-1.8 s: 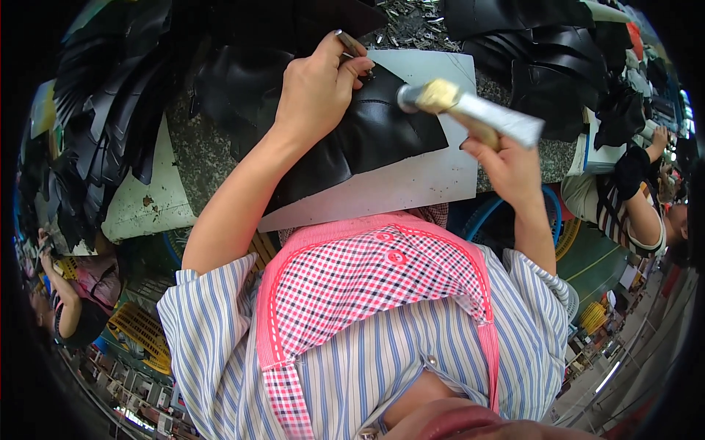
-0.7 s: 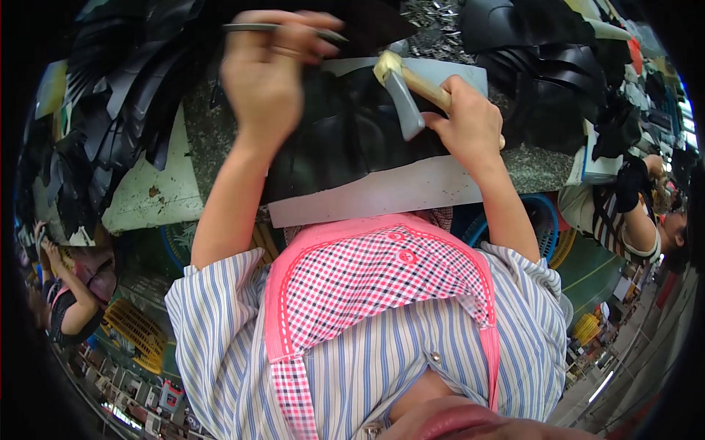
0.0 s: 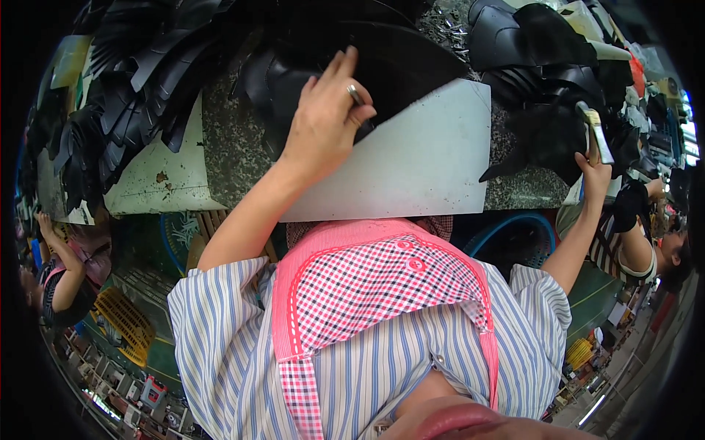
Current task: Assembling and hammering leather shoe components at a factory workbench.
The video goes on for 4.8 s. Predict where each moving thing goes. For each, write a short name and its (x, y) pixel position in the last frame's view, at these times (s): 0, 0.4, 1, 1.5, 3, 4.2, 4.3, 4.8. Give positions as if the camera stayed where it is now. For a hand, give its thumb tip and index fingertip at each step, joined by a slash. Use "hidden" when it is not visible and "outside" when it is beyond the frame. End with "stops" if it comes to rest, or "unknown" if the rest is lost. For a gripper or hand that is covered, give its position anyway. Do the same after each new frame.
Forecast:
hammer with taped head and wooden handle: (593, 132) (551, 140) (532, 105) (538, 78) (632, 132) (452, 146) (459, 159) (611, 135)
slim metal punch: (357, 99) (391, 74) (389, 74) (401, 72) (338, 76) (405, 93) (391, 95) (405, 101)
black leather shoe upper: (369, 77) (386, 140) (540, 133) stops
black leather shoe upper: hidden hidden hidden hidden (327, 48) (374, 158) stops
left hand: (369, 109)/(362, 99) (403, 92)/(395, 85) (401, 86)/(392, 84) (407, 86)/(399, 80) (347, 86)/(346, 81) (412, 114)/(399, 107) (401, 113)/(393, 107) (410, 117)/(403, 112)
right hand: (580, 153)/(588, 147) (533, 175)/(536, 157) (516, 148)/(515, 138) (533, 126)/(536, 101) (601, 140)/(599, 142) (462, 176)/(468, 163) (470, 183)/(477, 172) (558, 171)/(560, 155)

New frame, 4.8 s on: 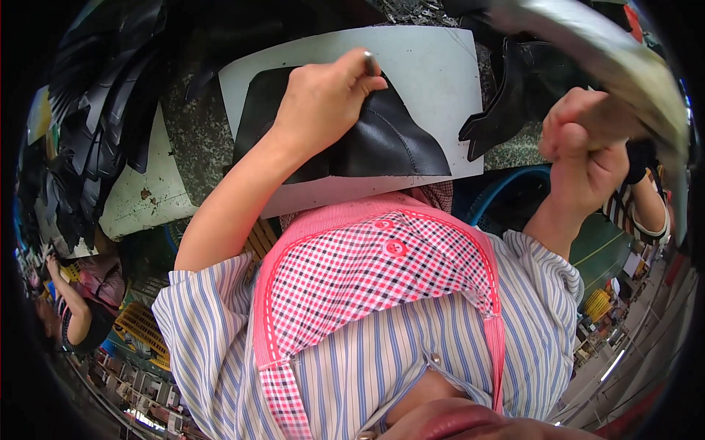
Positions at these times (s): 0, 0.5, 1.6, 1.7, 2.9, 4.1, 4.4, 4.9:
hammer with taped head and wooden handle: (622, 82) (568, 46) (592, 112) (562, 118) (597, 46) (573, 129) (587, 135) (581, 142)
slim metal punch: (370, 64) (386, 69) (335, 72) (333, 74) (361, 54) (451, 46) (495, 40) (530, 70)
black leather shoe upper: hidden hidden (337, 145) (338, 146) (338, 146) (483, 91) (515, 114) (534, 131)
left hand: (380, 80)/(370, 76) (379, 83)/(376, 79) (347, 66)/(343, 64) (347, 75)/(342, 74) (360, 68)/(364, 67) (449, 39)/(444, 31) (507, 44)/(504, 40) (541, 81)/(541, 75)
right hand: (562, 127)/(563, 106) (523, 107)/(530, 92) (575, 119)/(584, 111) (546, 131)/(556, 116) (544, 97)/(551, 67) (526, 171)/(532, 140) (517, 134)/(535, 124) (548, 156)/(543, 112)

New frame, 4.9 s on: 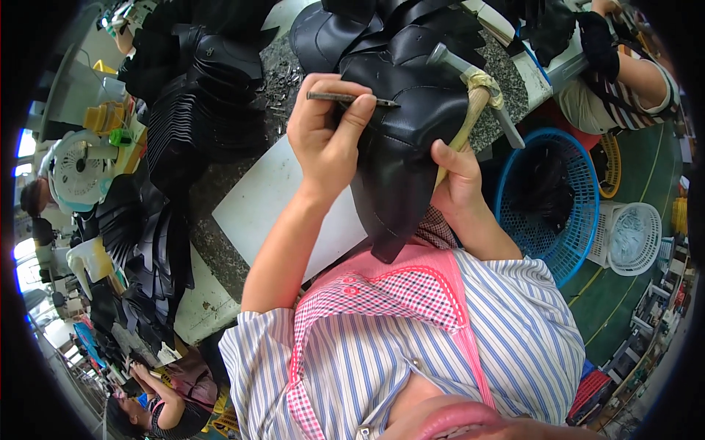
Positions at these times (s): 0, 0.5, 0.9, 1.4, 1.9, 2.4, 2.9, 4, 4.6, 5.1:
hammer with taped head and wooden handle: (477, 97) (549, 130) (509, 112) (334, 130) (204, 67) (246, 30) (297, 98) (293, 32) (311, 132) (275, 175)
slim metal punch: (352, 99) (342, 91) (335, 85) (175, 179) (176, 111) (179, 141) (251, 160) (280, 161) (267, 165) (241, 189)
black leather shoe upper: (402, 137) (409, 76) (387, 76) stops
stack of black leather shoe uppers: (204, 132) (204, 132) (204, 132) (204, 132) (207, 116) (240, 126) (239, 193) stops
black leather shoe upper: hidden hidden hidden hidden hidden hidden (266, 193) (292, 218) (292, 218) (305, 221)
left hand: (371, 95)/(366, 92) (394, 12)/(387, 10) (346, 90)/(346, 87) (185, 169)/(179, 169) (189, 117)/(184, 117) (195, 144)/(185, 142) (260, 174)/(250, 172) (284, 171)/(275, 171) (276, 179)/(272, 173) (260, 188)/(253, 181)
right hand: (441, 144)/(427, 104) (520, 151)/(512, 145) (476, 143)/(480, 140) (366, 163)/(347, 140) (218, 113)/(232, 72) (239, 83)/(261, 54) (313, 142)/(311, 121) (314, 134)/(309, 119) (339, 161)/(330, 136) (305, 190)/(306, 162)

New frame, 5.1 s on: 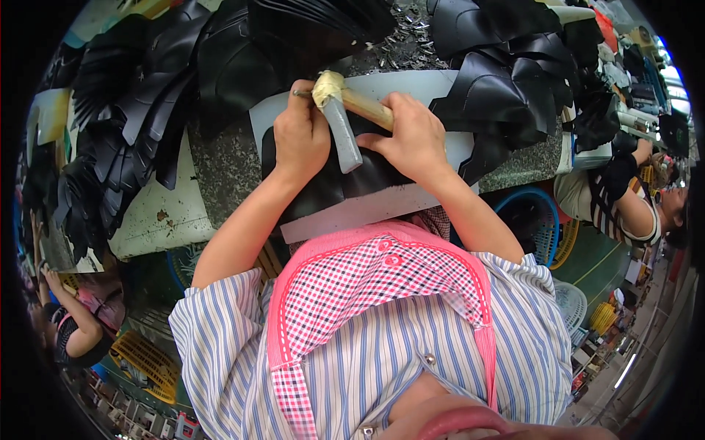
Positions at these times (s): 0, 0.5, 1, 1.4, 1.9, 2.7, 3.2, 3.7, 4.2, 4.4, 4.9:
hammer with taped head and wooden handle: (344, 101) (587, 65) (517, 117) (433, 150) (430, 169) (530, 100) (446, 101) (365, 122) (568, 65) (573, 53) (436, 146)
slim metal punch: (304, 93) (293, 32) (364, 91) (354, 103) (350, 130) (395, 114) (378, 104) (318, 90) (320, 66) (347, 117) (360, 83)
black leather shoe upper: (355, 165) (505, 96) (490, 111) (490, 111) (490, 111) (490, 111) (490, 111) (490, 111) hidden hidden hidden
black leather shoe upper: hidden hidden (335, 132) (355, 154) (364, 185) (365, 181) (365, 181) (355, 185) (507, 94) (515, 95) (505, 88)
black leather shoe upper: hidden hidden hidden hidden hidden hidden hidden hidden (341, 107) (376, 141) (362, 153)
left hand: (325, 105)/(326, 93) (303, 35)/(301, 33) (382, 93)/(373, 89) (367, 108)/(361, 107) (368, 132)/(362, 129) (390, 127)/(389, 119) (372, 116)/(379, 110) (342, 95)/(342, 93) (338, 73)/(331, 57) (367, 120)/(357, 109) (377, 99)/(366, 96)
right hand: (368, 134)/(386, 109) (556, 92)/(567, 85) (500, 131)/(505, 114) (446, 177)/(453, 165) (450, 184)/(461, 174) (483, 148)/(492, 141) (469, 145)/(470, 124) (396, 148)/(409, 130) (547, 72)/(557, 71) (558, 71)/(562, 68) (456, 176)/(455, 155)

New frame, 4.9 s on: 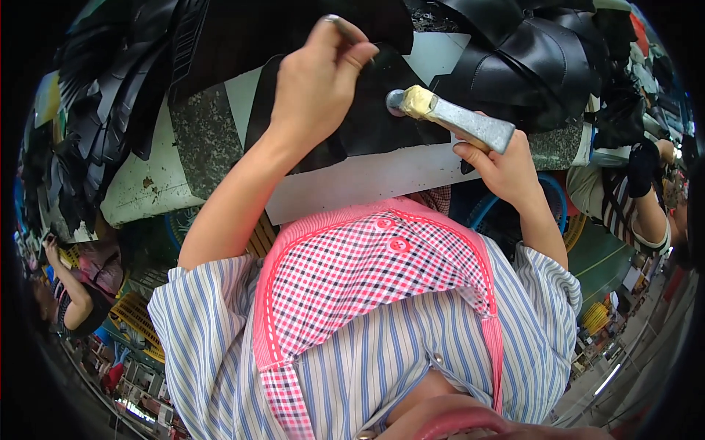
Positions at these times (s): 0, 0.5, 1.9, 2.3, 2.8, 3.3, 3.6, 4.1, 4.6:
hammer with taped head and wooden handle: (439, 113) (467, 74) (385, 54) (557, 40) (593, 31) (458, 144) (442, 94) (617, 69) (502, 21)
slim metal punch: (351, 36) (365, 35) (317, 36) outside outside (353, 55) (358, 38) (367, 57) (384, 69)
black leather shoe upper: (352, 115) (358, 113) (364, 113) (453, 45) (528, 27) (525, 34) (525, 34) hidden hidden
left hand: (371, 55)/(358, 51) (379, 46)/(375, 45) (347, 37)/(345, 32) outside outside (363, 77)/(353, 73) (373, 55)/(370, 48) (375, 74)/(368, 68) (376, 80)/(372, 72)
right hand: (460, 150)/(461, 125) (481, 124)/(485, 105) (405, 89)/(428, 74) (558, 66)/(569, 63) (585, 53)/(602, 61) (482, 160)/(502, 139) (455, 137)/(456, 118) (534, 109)/(527, 88) (488, 90)/(495, 72)

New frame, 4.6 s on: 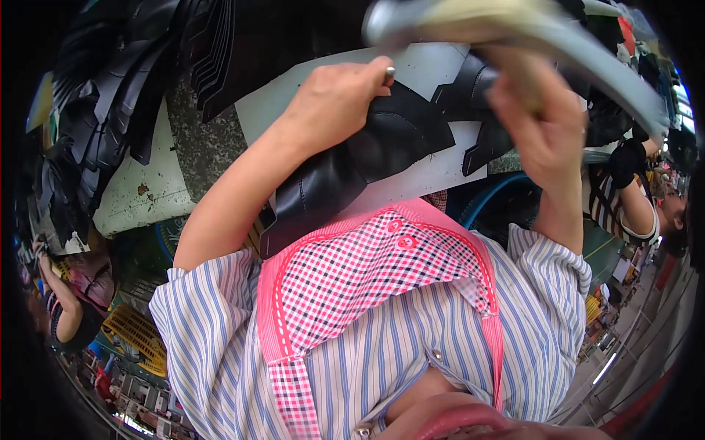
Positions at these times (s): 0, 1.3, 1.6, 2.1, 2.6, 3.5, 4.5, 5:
hammer with taped head and wooden handle: (509, 35) (431, 120) (428, 126) (472, 42) (475, 36) (641, 80) (626, 98) (460, 45)
slim metal punch: (389, 76) (355, 72) (364, 46) (371, 48) (378, 51) outside (393, 70) (367, 32)
black leather shoe upper: hidden hidden hidden hidden hidden (392, 21) (356, 147) (356, 147)
left hand: (381, 86)/(377, 79) (362, 74)/(355, 70) (379, 61)/(376, 57) (385, 73)/(385, 66) (382, 66)/(378, 61) (381, 23)/(371, 12) (389, 81)/(391, 74) (385, 85)/(383, 77)
right hand: (494, 99)/(500, 82) (465, 151)/(466, 135) (444, 157)/(444, 136) (499, 100)/(510, 92) (474, 96)/(482, 77) (604, 88)/(613, 82) (579, 126)/(566, 120) (476, 103)/(486, 89)

